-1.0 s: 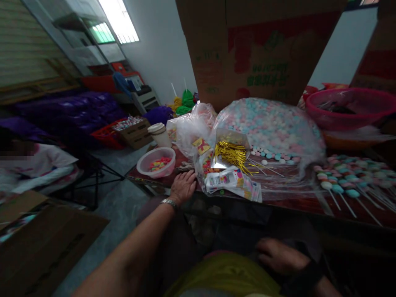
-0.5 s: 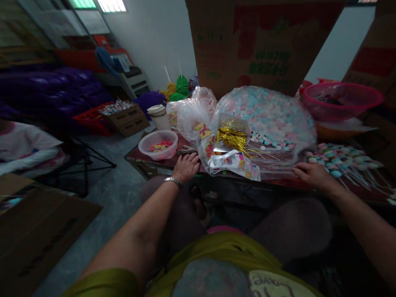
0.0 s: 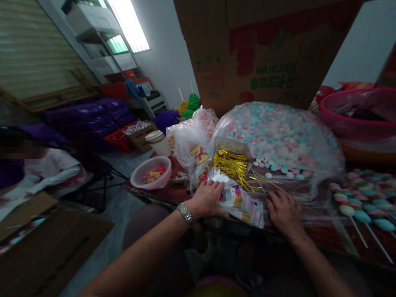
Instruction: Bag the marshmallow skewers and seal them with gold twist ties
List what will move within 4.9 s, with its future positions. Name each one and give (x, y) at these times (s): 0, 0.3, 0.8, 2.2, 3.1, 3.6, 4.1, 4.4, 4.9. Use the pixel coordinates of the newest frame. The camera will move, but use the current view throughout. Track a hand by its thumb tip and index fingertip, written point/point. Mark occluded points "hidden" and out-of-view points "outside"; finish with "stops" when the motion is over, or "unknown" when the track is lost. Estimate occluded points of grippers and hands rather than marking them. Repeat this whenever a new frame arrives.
clear printed candy bag: (240, 202) (240, 202) (226, 195) (251, 179) (244, 173) (256, 194) (251, 181) (244, 181) (240, 189)
pastel marshmallow skewer with blue end: hidden hidden hidden hidden hidden hidden hidden (334, 189) (281, 200)
left hand: (227, 216)/(225, 186) (220, 210)/(222, 188) (225, 206)/(224, 189) (252, 184)/(249, 157) (248, 179)/(248, 172) (261, 194)/(256, 195) (253, 182)/(258, 185) (246, 178)/(252, 180) (245, 185)/(251, 186)
right hand: (270, 200)/(270, 193) (268, 197)/(268, 191) (227, 194)/(229, 186) (270, 182)/(268, 188) (259, 171)/(259, 171) (269, 194)/(268, 197) (387, 203)/(386, 210) (362, 204)/(357, 198) (321, 212)/(308, 205)

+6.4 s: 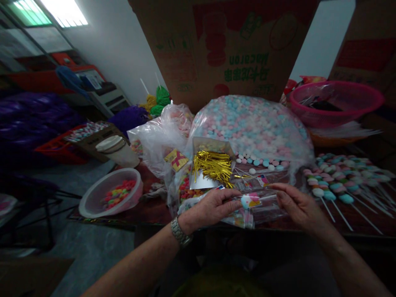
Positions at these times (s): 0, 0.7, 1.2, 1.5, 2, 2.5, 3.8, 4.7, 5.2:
clear printed candy bag: (239, 202) (226, 213) (206, 244) (217, 230) (183, 200) (197, 200) (217, 206) (208, 228) (215, 215)
pastel marshmallow skewer with blue end: (236, 203) (223, 216) (206, 244) (217, 230) (183, 200) (197, 200) (217, 206) (208, 228) (215, 215)
gold twist tie: hidden hidden hidden hidden (222, 175) (219, 171) (223, 186) (223, 206) (224, 193)
left hand: (242, 204)/(245, 201) (235, 209)/(233, 212) unknown
right hand: (279, 194)/(270, 190) (235, 209)/(233, 207) (232, 223)/(220, 216) (222, 231)/(230, 252) (223, 173)/(222, 177) (218, 162)/(220, 163) (224, 189)/(226, 196) (222, 211)/(216, 208) (225, 195)/(225, 204)

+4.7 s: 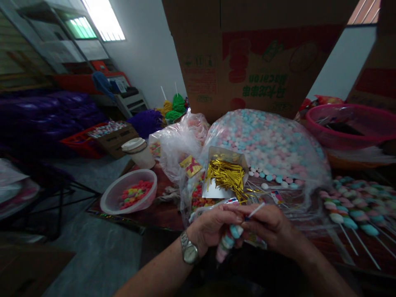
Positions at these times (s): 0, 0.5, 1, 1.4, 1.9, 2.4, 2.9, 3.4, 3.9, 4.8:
clear printed candy bag: (228, 240) (234, 227) (243, 226) (240, 224) (256, 222) hidden hidden hidden hidden hidden
pastel marshmallow skewer with blue end: (228, 240) (234, 227) (243, 226) (240, 224) (256, 222) hidden hidden hidden hidden hidden
gold twist tie: (243, 219) (243, 206) (253, 201) (246, 207) hidden hidden hidden hidden hidden hidden
clear printed candy bag: (267, 198) (267, 198) (267, 198) (267, 198) (267, 198) (266, 196) (267, 205) (263, 209) (253, 201) (253, 207)
pastel marshmallow skewer with white end: hidden hidden hidden hidden hidden hidden hidden hidden (327, 211) (308, 222)
left hand: (243, 221)/(245, 220) (243, 203)/(238, 207) (194, 182)/(221, 207) (246, 212)/(252, 209) unknown
right hand: (242, 225)/(235, 221) (245, 208)/(244, 218) (249, 212)/(247, 222) (245, 209)/(240, 220) (331, 259)/(316, 256) unknown

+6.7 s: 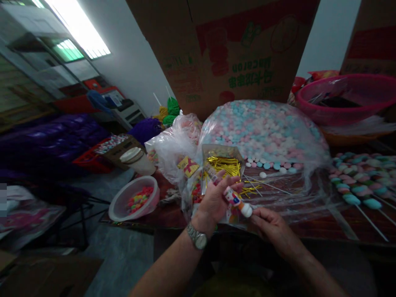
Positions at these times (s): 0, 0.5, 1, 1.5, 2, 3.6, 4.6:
clear printed candy bag: (223, 187) (221, 190) (221, 184) (223, 185) hidden (210, 187) (217, 181)
pastel marshmallow skewer with white end: (235, 199) (237, 198) (241, 197) (238, 198) (238, 196) (225, 194) (222, 185)
left hand: (227, 173)/(223, 170) (223, 167)/(223, 177) (221, 165)/(224, 175) (227, 171)/(230, 176) unknown
right hand: (252, 214)/(254, 224) (256, 215)/(248, 210) (262, 215)/(255, 215) (250, 212)/(246, 218) (262, 215)/(255, 210) (248, 217)/(243, 217) (236, 212)/(239, 226)

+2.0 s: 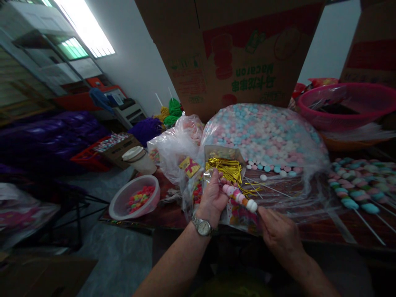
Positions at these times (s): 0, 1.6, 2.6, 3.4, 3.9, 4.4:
clear printed candy bag: hidden (213, 187) (220, 181) (216, 193) (216, 200) (216, 206)
pastel marshmallow skewer with white end: (239, 197) (227, 194) (225, 186) (224, 201) (223, 204) (222, 207)
right hand: (264, 216)/(256, 211) (250, 218)/(244, 219) (238, 212)/(241, 226) (239, 225)/(237, 230) unknown

